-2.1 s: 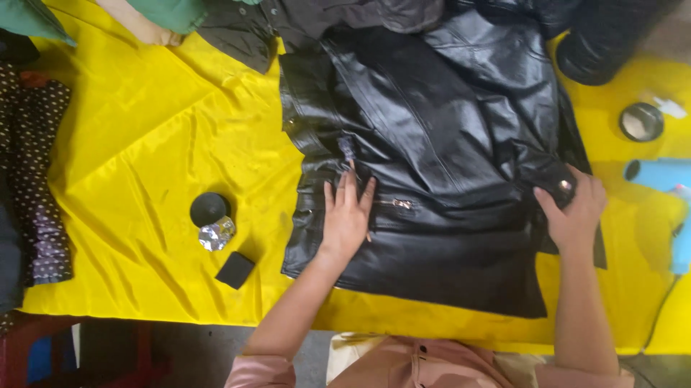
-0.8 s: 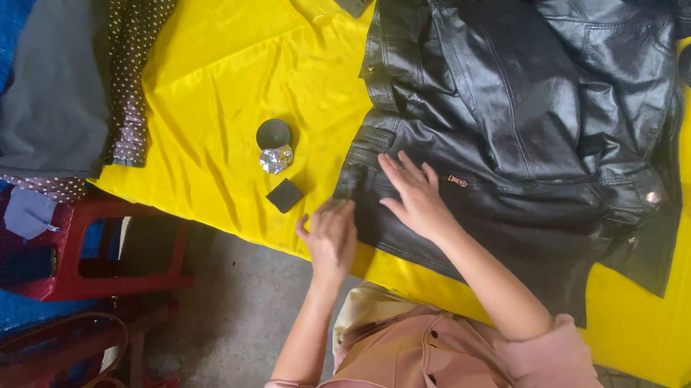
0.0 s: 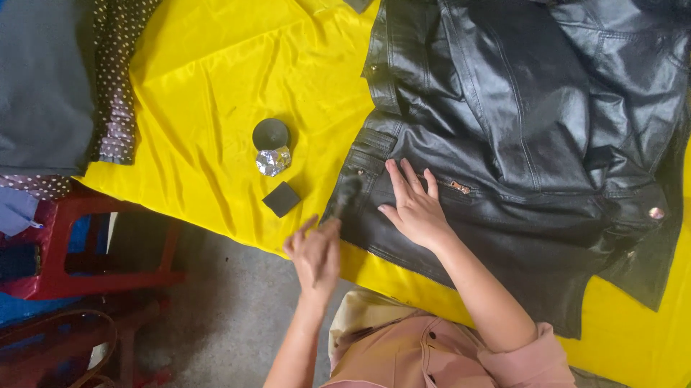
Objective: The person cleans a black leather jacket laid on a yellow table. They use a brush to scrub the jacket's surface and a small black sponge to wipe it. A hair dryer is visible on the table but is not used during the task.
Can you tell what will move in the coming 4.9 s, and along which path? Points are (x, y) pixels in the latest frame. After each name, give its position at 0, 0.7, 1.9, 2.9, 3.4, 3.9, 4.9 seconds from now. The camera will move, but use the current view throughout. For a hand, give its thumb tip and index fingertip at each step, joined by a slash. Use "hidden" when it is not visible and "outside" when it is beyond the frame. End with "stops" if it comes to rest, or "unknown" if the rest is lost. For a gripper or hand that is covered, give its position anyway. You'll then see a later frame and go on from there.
black leather jacket: (516, 142) (516, 142) (516, 142) (516, 142) (516, 142) (516, 142) (501, 135)
thin brush with dark head: (331, 232) (352, 222) (344, 258) (344, 231) (335, 242) (400, 233) (412, 141)
left hand: (338, 241)/(343, 227) (354, 235)/(365, 219) (345, 276)/(356, 255) (343, 240)/(353, 227) (339, 257)/(354, 246) (401, 247)/(420, 235) (424, 158)/(438, 143)
right hand: (382, 207)/(391, 164) (381, 208)/(390, 164) (380, 209)/(390, 166) (382, 211)/(391, 165) (460, 158)/(449, 109) unknown

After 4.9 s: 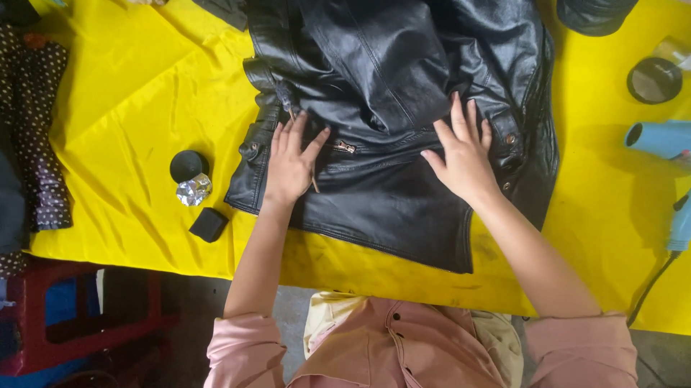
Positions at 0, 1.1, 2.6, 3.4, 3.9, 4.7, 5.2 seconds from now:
thin brush with dark head: (299, 136) (383, 216) (337, 262) (315, 265) (293, 266) (164, 204) (161, 197)
left hand: (315, 149)/(326, 131) (387, 229)/(397, 222) (327, 283)/(346, 271) (323, 277)/(321, 265) (286, 272)/(304, 260) (165, 201)/(162, 191) (163, 198)/(161, 191)
right hand: (431, 150)/(433, 119) (418, 221)/(447, 157) (413, 216)/(447, 152) (410, 218)/(449, 152) (412, 213)/(439, 153) (411, 213)/(433, 156) (415, 209)/(438, 156)

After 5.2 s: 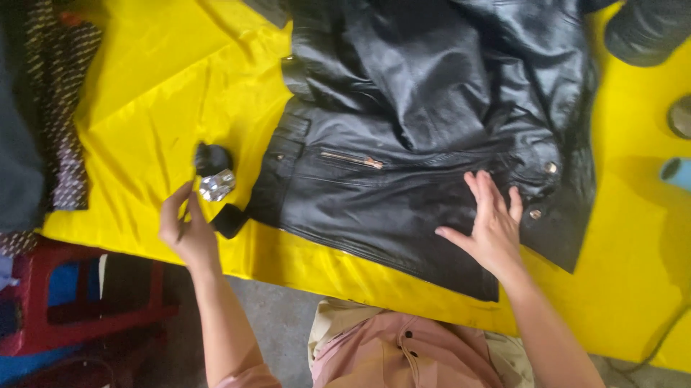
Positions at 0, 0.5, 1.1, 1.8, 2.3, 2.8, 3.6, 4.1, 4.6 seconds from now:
thin brush with dark head: (190, 192) (349, 267) (410, 297) (395, 294) (442, 319) (462, 308) (412, 270) (369, 271) (372, 276)
left hand: (191, 192)/(190, 186) (340, 276)/(344, 267) (413, 323)/(428, 305) (394, 326)/(410, 317) (434, 343)/(450, 336) (449, 306)/(474, 319) (403, 274)/(423, 282) (365, 276)/(383, 282) (370, 278)/(389, 283)
right hand: (444, 227)/(474, 177) (509, 295)/(515, 285) (501, 297)/(515, 282) (506, 299)/(515, 287) (509, 304)/(513, 287) (506, 298)/(517, 282) (504, 298)/(524, 280) (491, 293)/(522, 281) (486, 297)/(517, 279)

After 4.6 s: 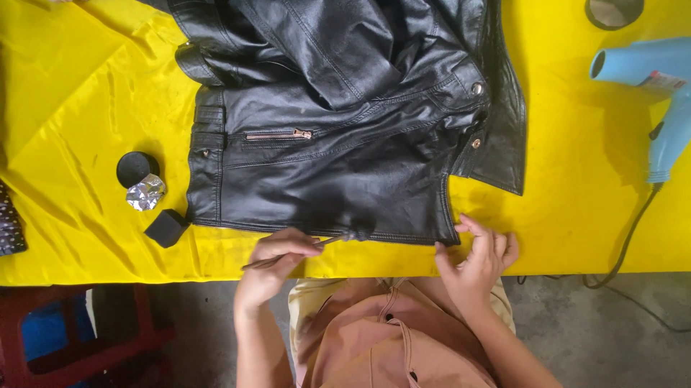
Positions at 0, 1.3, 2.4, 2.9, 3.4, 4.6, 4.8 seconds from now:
thin brush with dark head: (306, 249) (414, 246) (355, 222) (322, 223) (340, 209) (434, 211) (422, 254)
left hand: (307, 251)/(324, 252) (407, 244)/(426, 252) (349, 226)/(368, 228) (320, 227)/(336, 225) (339, 215)/(356, 213) (435, 228)/(451, 221) (426, 270)/(441, 259)
right hand: (439, 245)/(461, 219) (441, 252)/(462, 219) (440, 251)/(458, 219) (441, 249)/(432, 235) (443, 248)/(432, 238) (446, 250)/(444, 239) (446, 247)/(439, 233)

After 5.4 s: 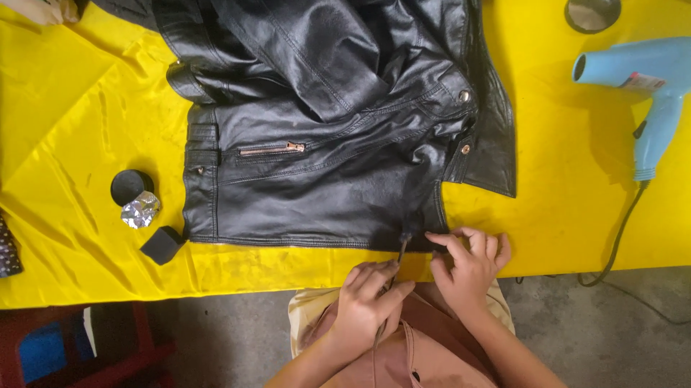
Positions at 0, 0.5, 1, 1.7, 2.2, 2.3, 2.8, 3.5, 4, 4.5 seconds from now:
thin brush with dark head: (390, 286) (395, 268) (241, 277) (343, 273) (345, 284) (342, 251) (342, 253) (340, 249) (349, 236) (350, 237)
left hand: (393, 286)/(415, 281) (393, 280)/(411, 275) (237, 292)/(243, 280) (348, 283)/(357, 268) (350, 290)/(362, 275) (349, 264)/(359, 249) (346, 263)/(358, 250) (342, 257)/(355, 245) (356, 244)/(364, 234) (355, 237)/(367, 231)
right hand: (442, 253)/(430, 239) (442, 253)/(431, 240) (440, 249)/(429, 239) (418, 245)/(440, 213) stops

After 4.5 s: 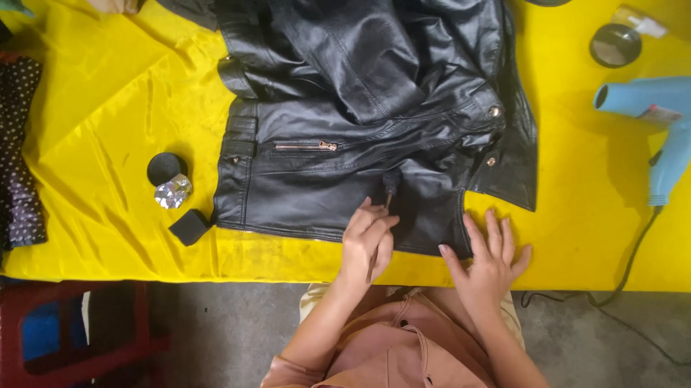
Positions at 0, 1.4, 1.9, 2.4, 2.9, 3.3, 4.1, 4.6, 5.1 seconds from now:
thin brush with dark head: (380, 228) (372, 233) (364, 262) (326, 238) (406, 231) (404, 266) (415, 201) (383, 248) (379, 246)
left hand: (385, 228)/(397, 225) (377, 241)/(389, 234) (368, 274)/(373, 259) (313, 257)/(323, 251) (407, 253)/(417, 240) (405, 286)/(415, 276) (411, 217)/(423, 213) (378, 266)/(391, 259) (374, 266)/(388, 257)
right hand: (443, 246)/(466, 219) (443, 246)/(466, 219) (444, 247)/(466, 220) (446, 245)/(468, 219) (444, 245)/(468, 217) (446, 243)/(469, 216) (446, 244)/(468, 217) (498, 161)/(502, 145) (449, 88)/(463, 69)

